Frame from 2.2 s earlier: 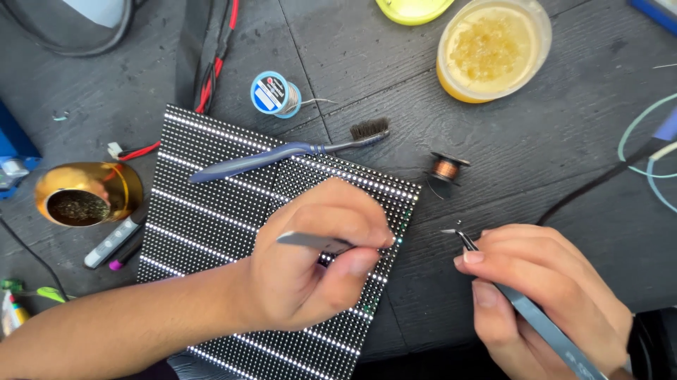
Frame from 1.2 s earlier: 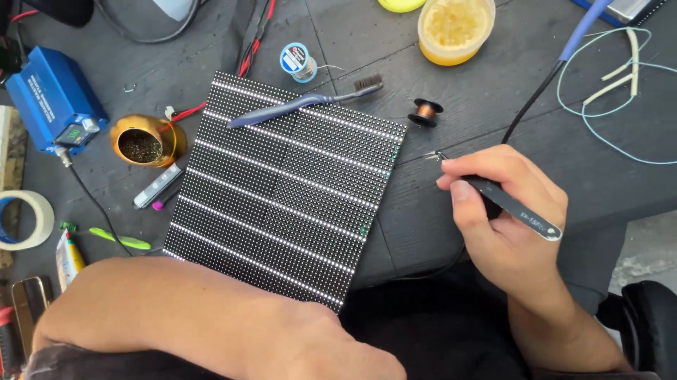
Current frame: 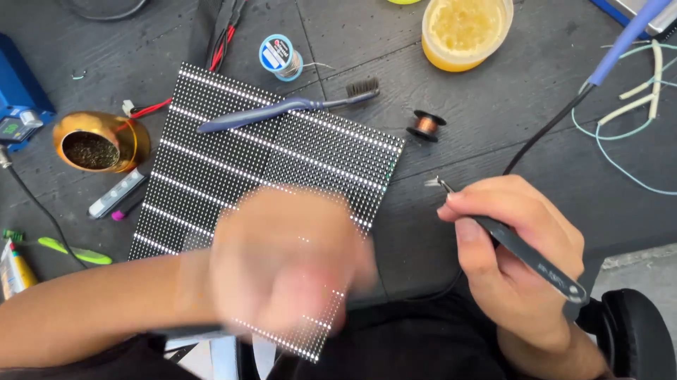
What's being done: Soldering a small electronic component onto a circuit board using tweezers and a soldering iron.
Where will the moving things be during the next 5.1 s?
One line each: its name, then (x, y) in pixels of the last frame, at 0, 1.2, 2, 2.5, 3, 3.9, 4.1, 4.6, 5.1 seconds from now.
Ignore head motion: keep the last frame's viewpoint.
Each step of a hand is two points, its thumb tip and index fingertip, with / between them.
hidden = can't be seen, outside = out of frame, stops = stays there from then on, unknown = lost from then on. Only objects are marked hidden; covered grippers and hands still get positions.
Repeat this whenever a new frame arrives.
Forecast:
black curved tweezers: (510, 240) (483, 215) stops
left hand: (336, 278)/(333, 269) (362, 146)/(363, 135) (363, 149)/(367, 138) (363, 150)/(367, 137) (361, 147)/(366, 137) (362, 151)/(369, 138) stops

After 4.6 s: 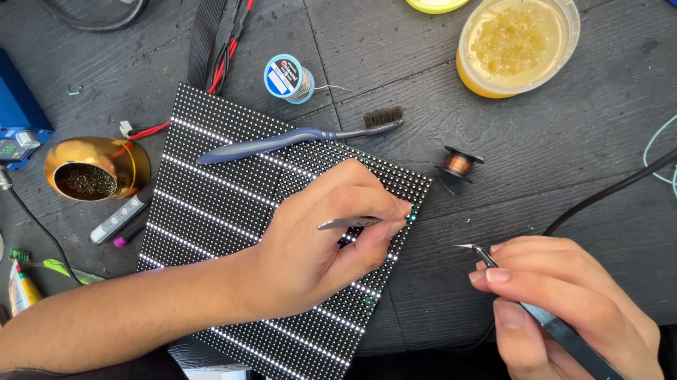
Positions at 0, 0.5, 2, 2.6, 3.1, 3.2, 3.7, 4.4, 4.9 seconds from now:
silver straight tweezers: (360, 222) (363, 222) (368, 249) (364, 259) (363, 263) (363, 263) (363, 264) (359, 231) (342, 188)
left hand: (388, 224)/(398, 210) (390, 224)/(402, 210) (409, 247)/(410, 229) (413, 249)/(412, 227) (413, 249)/(412, 229) (413, 249)/(412, 229) (413, 251)/(417, 226) (397, 242)/(409, 216) (382, 197)/(382, 186)
right hand: (502, 293)/(494, 277) (502, 290)/(496, 276) (503, 285)/(499, 276) (504, 285)/(500, 277) (502, 287)/(497, 275) (501, 285)/(497, 276) (501, 285)/(497, 277) (508, 285)/(507, 275) (514, 292)/(510, 273)

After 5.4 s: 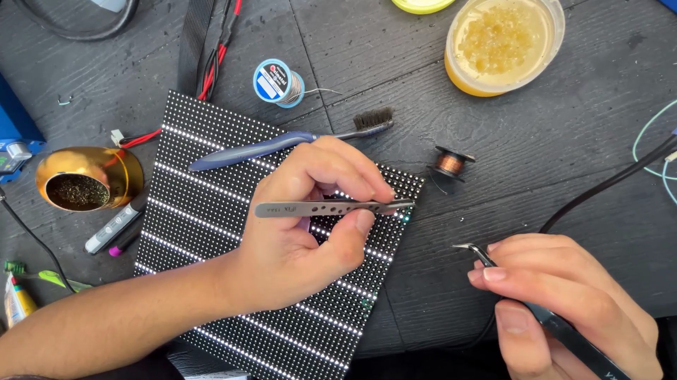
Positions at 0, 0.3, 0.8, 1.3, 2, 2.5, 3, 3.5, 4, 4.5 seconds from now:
silver straight tweezers: (334, 209) (338, 210) (344, 201) (353, 202) (354, 205) (351, 173) (375, 192) (489, 179) (558, 337) outside
black curved tweezers: (542, 315) (543, 311) (549, 306) (553, 305) (556, 308) (581, 318) outside outside outside outside
small black spool of copper wire: (450, 164) (450, 164) (450, 164) (450, 164) (450, 164) (450, 164) (450, 164) (487, 198) (520, 319) outside
left hand: (368, 208)/(363, 202) (372, 209)/(363, 210) (379, 202)/(370, 200) (383, 203)/(380, 204) (385, 205)/(383, 211) (374, 194)/(364, 156) (386, 224)/(416, 209) (471, 222)/(496, 196) (512, 348)/(526, 331) outside
right hand: (507, 289)/(496, 275) (509, 282)/(497, 272) (514, 279)/(501, 265) (517, 283)/(501, 265) (519, 288)/(506, 265) (543, 302)/(531, 267) outside/(607, 363) outside/(649, 364) (533, 359)/(563, 332) (529, 373)/(524, 365)

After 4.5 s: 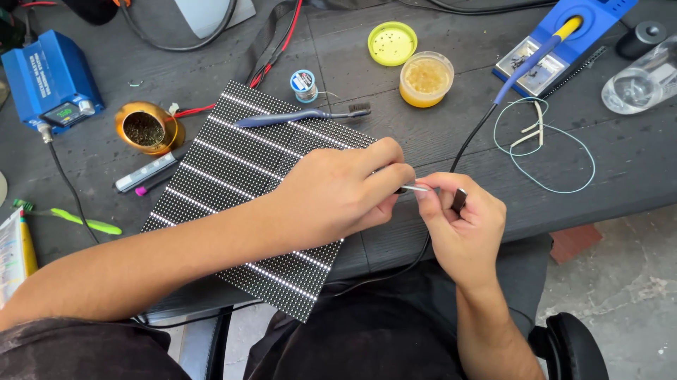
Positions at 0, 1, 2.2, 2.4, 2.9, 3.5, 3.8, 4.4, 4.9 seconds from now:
silver straight tweezers: (407, 188) (324, 246) (331, 257) (330, 256) (333, 251) (331, 249) (332, 257) (324, 261) (326, 258)
black curved tweezers: (457, 204) (389, 260) (393, 274) (420, 272) (370, 271) (369, 271) (368, 273) (375, 275) (391, 282)
small black spool of copper wire: (400, 189) (335, 231) (329, 235) (329, 237) (326, 246) (328, 247) (326, 252) (332, 247) (330, 243)
left hand: (391, 191)/(401, 177) (304, 243)/(318, 237) (298, 245)/(300, 241) (300, 241)/(301, 241) (311, 246)/(300, 237) (308, 255)/(314, 233) (303, 255)/(315, 241) (293, 250)/(302, 251) (293, 248)/(304, 248)
right hand: (422, 186)/(420, 188) (353, 240)/(351, 243) (340, 252)/(345, 252) (362, 250)/(365, 249) (320, 267)/(333, 245) (328, 244)/(331, 246) (326, 249)/(330, 246) (329, 248)/(332, 248) (336, 256)/(339, 253)

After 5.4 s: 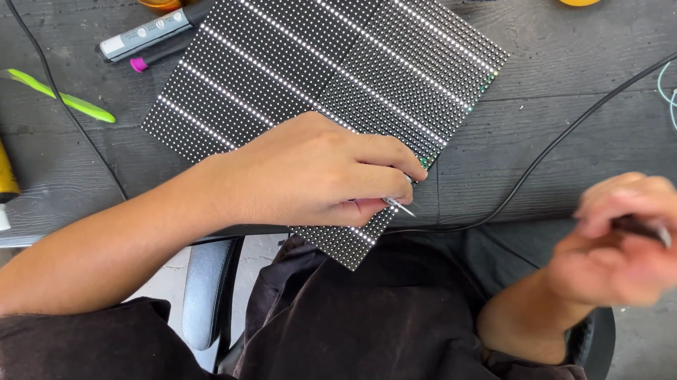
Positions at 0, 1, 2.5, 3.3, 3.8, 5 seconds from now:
silver straight tweezers: (396, 204) (364, 154) (320, 73) stops
black curved tweezers: (633, 225) (621, 150) stops
blue and yellow soldering iron: hidden hidden (524, 334) (186, 284) (254, 312) (358, 265)
light blue spool of solder wire: hidden outside outside outside hidden (494, 241)
left hand: (385, 191)/(399, 195) (407, 158)/(416, 138) (475, 323)/(475, 332) (189, 317)/(191, 289) outside/(234, 334) (336, 301)/(364, 279)
right hand: (628, 227)/(612, 203) outside outside/(491, 333) outside outside (438, 210)/(459, 221)

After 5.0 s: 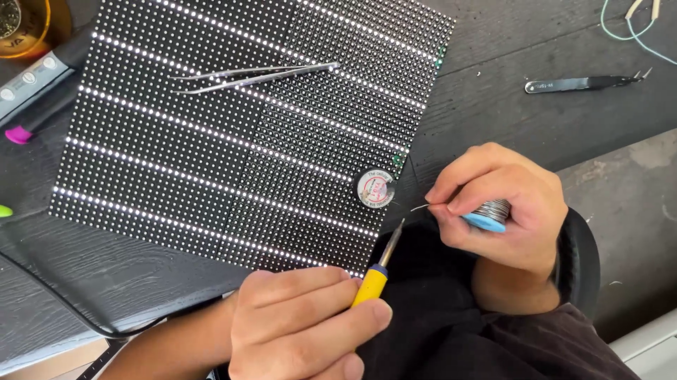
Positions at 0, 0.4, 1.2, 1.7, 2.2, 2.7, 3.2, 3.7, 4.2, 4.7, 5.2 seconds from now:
black curved tweezers: (587, 83) (587, 83) (587, 83) (587, 83) (587, 83) (587, 83) (598, 63) (665, 106) (668, 147) (478, 201) (468, 205)
blue and yellow soldering iron: (363, 301) (372, 283) (376, 275) (375, 277) (379, 280) (374, 291) (361, 290) (356, 287) (362, 284) (364, 281) (368, 281)
light blue spool of solder wire: (488, 214) (485, 217) (484, 221) (499, 215) (529, 143) (505, 104) stops
left hand: (352, 357)/(373, 313) (366, 338)/(381, 300) (369, 328)/(384, 293) (367, 332)/(386, 291) (370, 338)/(386, 296) (368, 350)/(384, 307) (352, 331)/(375, 302) (348, 318)/(370, 299) (353, 321)/(373, 298) (356, 314)/(376, 292) (360, 318)/(379, 292)
right hand: (426, 203)/(453, 211) (423, 198)/(453, 209) (421, 199)/(449, 209) (440, 199)/(467, 200) (493, 161)/(528, 119) (567, 107)/(581, 68) (608, 77)/(609, 65) outside/(613, 139) (655, 181)/(639, 167) (467, 207)/(448, 193) (444, 205)/(436, 198)

